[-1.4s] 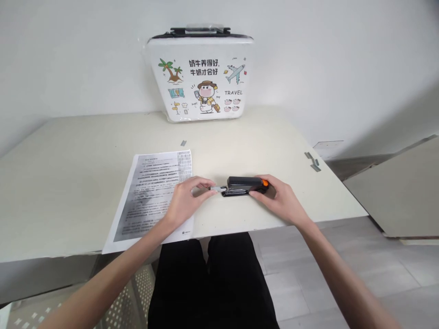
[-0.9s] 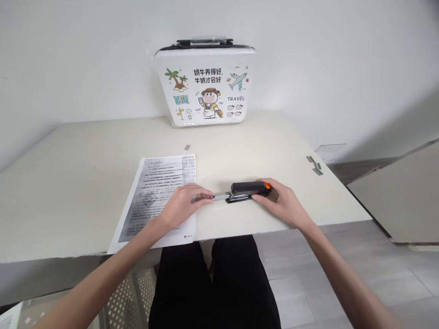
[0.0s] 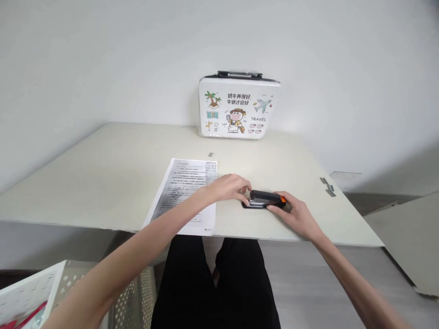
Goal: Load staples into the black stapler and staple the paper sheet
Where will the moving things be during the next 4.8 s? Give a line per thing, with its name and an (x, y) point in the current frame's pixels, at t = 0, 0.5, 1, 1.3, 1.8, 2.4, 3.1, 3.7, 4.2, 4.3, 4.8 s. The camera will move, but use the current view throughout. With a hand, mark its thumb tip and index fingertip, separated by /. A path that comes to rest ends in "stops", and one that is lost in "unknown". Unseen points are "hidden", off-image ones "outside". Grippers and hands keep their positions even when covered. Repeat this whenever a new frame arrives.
black stapler with orange button: (264, 200) (261, 201) (265, 200) (264, 199) (255, 199) (253, 197) (254, 197) (252, 198) (251, 198) (248, 199) (257, 196)
printed paper sheet: (187, 194) (183, 200) (218, 207) (219, 206) (222, 205) (223, 205) (227, 205) (228, 206) (229, 206) (229, 207) (224, 206)
left hand: (250, 205)/(250, 195) (190, 236)/(208, 217) (223, 244)/(248, 228) (242, 255)/(245, 215) (250, 212)/(251, 188) (253, 209)/(251, 185) (257, 208)/(252, 183) (258, 209)/(252, 185) (258, 209)/(251, 187) (257, 210)/(248, 186) (253, 210)/(245, 185)
right hand: (269, 205)/(270, 197) (266, 207)/(268, 199) (268, 206)/(268, 197) (272, 197)/(268, 189) (245, 179)/(240, 176) (242, 180)/(240, 177) (245, 179)/(241, 177) (243, 180)/(240, 179) (242, 185)/(239, 179) (241, 186)/(237, 178) (251, 202)/(246, 191)

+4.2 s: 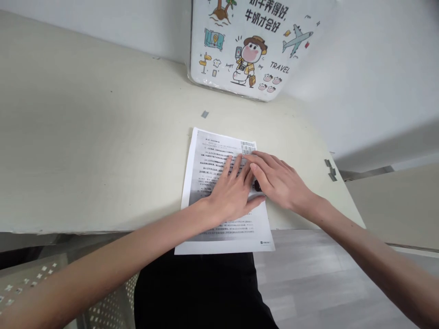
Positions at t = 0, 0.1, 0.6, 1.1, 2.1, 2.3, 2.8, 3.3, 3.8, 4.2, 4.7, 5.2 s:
black stapler with orange button: (261, 186) (257, 186) (277, 187) (324, 218) (362, 253) (286, 205) (218, 164) (219, 165) (226, 169) (239, 197) (254, 191) (278, 187)
printed paper sheet: (224, 189) (224, 190) (219, 190) (220, 197) (303, 167) stops
left hand: (267, 199)/(258, 168) (265, 199)/(253, 167) (263, 201)/(251, 166) (219, 219)/(224, 181) (280, 183)/(273, 161) (224, 178)/(221, 160) (185, 170)/(182, 157) (166, 165)/(163, 153) (144, 156)/(157, 151) (189, 159)/(199, 155) (211, 161)/(223, 162) (198, 165)/(200, 163)
right hand: (253, 168)/(244, 157) (250, 169)/(241, 155) (268, 193)/(258, 177) (325, 225)/(323, 209) (352, 255)/(353, 237) (286, 211)/(283, 192) (230, 157)/(219, 148) (246, 157)/(234, 153) (232, 177)/(235, 168) (250, 202)/(240, 204) (264, 198)/(256, 201) (296, 198)/(294, 193)

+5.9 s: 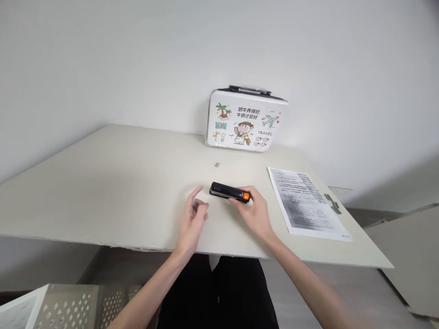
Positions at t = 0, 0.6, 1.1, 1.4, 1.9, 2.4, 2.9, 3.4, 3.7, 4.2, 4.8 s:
black stapler with orange button: (230, 193) (194, 163) (198, 157) stops
printed paper sheet: (304, 201) (304, 201) (304, 201) (304, 201) (304, 201) (304, 201) (304, 197) (272, 216) (233, 221) (191, 215) (188, 212)
strip of silver staples: (199, 208) (187, 212) (231, 214) (322, 206) (345, 215) (345, 209) (350, 213) stops
left hand: (207, 204)/(204, 190) (187, 200)/(189, 197) (232, 198)/(244, 202) (260, 206)/(256, 205) (228, 202)/(222, 202) (226, 203)/(222, 204) (226, 203)/(222, 205) (231, 209)/(230, 208) (221, 212)/(219, 197) (177, 208)/(180, 189) (193, 170)/(194, 158)
right hand: (232, 198)/(236, 192) (198, 166)/(201, 159) (233, 224)/(229, 213) (328, 213)/(324, 205) (350, 215)/(350, 207) (355, 219)/(348, 210) (306, 201)/(301, 186) (272, 227)/(268, 203) (227, 230)/(227, 205) (236, 225)/(231, 203) (280, 212)/(273, 202)

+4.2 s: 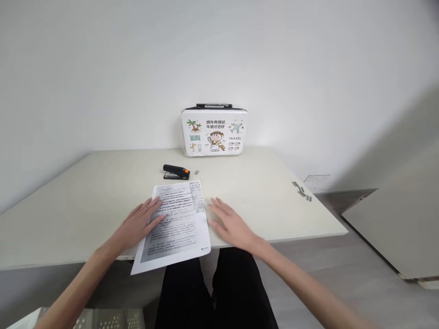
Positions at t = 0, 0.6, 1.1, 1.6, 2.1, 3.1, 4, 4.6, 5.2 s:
black stapler with orange button: (176, 173) (176, 173) (178, 171) (227, 189) (245, 208) stops
strip of silver staples: (196, 172) (196, 172) (196, 172) (196, 172) (196, 172) (196, 172) (216, 199) (225, 208) hidden
left hand: (161, 219)/(164, 201) (172, 182)/(172, 172) (179, 171)/(176, 169) (224, 191)/(220, 185) (241, 212)/(239, 201) (198, 174)/(194, 171) (217, 200)/(219, 198) (226, 209)/(226, 210) (233, 214)/(229, 213)
right hand: (209, 223)/(207, 206) (248, 206)/(244, 199) (251, 204)/(246, 197) (260, 196)/(253, 196) (260, 199)/(252, 203) (250, 212)/(249, 204) stops

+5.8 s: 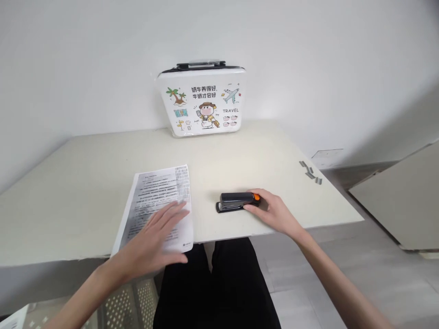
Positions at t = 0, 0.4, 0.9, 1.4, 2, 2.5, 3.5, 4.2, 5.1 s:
black stapler with orange button: (238, 202) (237, 203) (232, 205) (225, 205) (223, 204) (224, 206) (234, 201) (259, 204) (297, 220)
printed paper sheet: (157, 209) (176, 218) (193, 217) (195, 217) (200, 217) (203, 215) (202, 216) (184, 219) (269, 171)
left hand: (187, 252)/(192, 212) (180, 252)/(207, 230) (210, 241)/(211, 204) (223, 222)/(224, 193) (227, 219)/(224, 191) (229, 218)/(226, 191) (228, 217)/(224, 195) (180, 230)/(183, 202) (265, 188)/(257, 167)
right hand: (246, 206)/(245, 196) (245, 208)/(243, 198) (232, 187)/(228, 187) (213, 184)/(212, 187) (212, 185)/(213, 188) (212, 188)/(213, 190) (211, 194)/(209, 183) (263, 213)/(267, 203) (309, 229)/(305, 220)

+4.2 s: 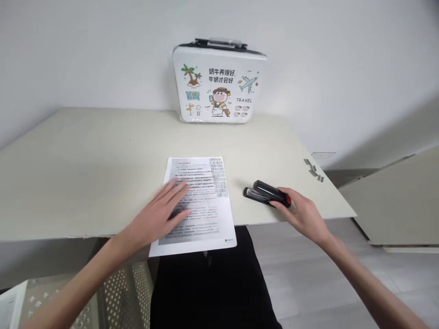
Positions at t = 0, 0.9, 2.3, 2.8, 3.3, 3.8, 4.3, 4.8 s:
black stapler with orange button: (268, 194) (306, 209) (206, 182) (207, 180) (205, 183) (209, 186) (203, 192) (220, 184)
printed paper sheet: (194, 203) (278, 163) (274, 170) stops
left hand: (191, 213)/(193, 186) (274, 179)/(266, 159) (177, 174)/(180, 172) (178, 174)/(184, 174) (173, 173)/(181, 173) (165, 170)/(178, 171) (177, 171)/(190, 172) (178, 173)/(183, 170)
right hand: (273, 202)/(275, 193) (319, 218)/(313, 210) (225, 175)/(218, 185) (226, 175)/(216, 181) (226, 178)/(216, 183) (214, 193)/(218, 184) (221, 195)/(204, 199) (241, 191)/(229, 184)

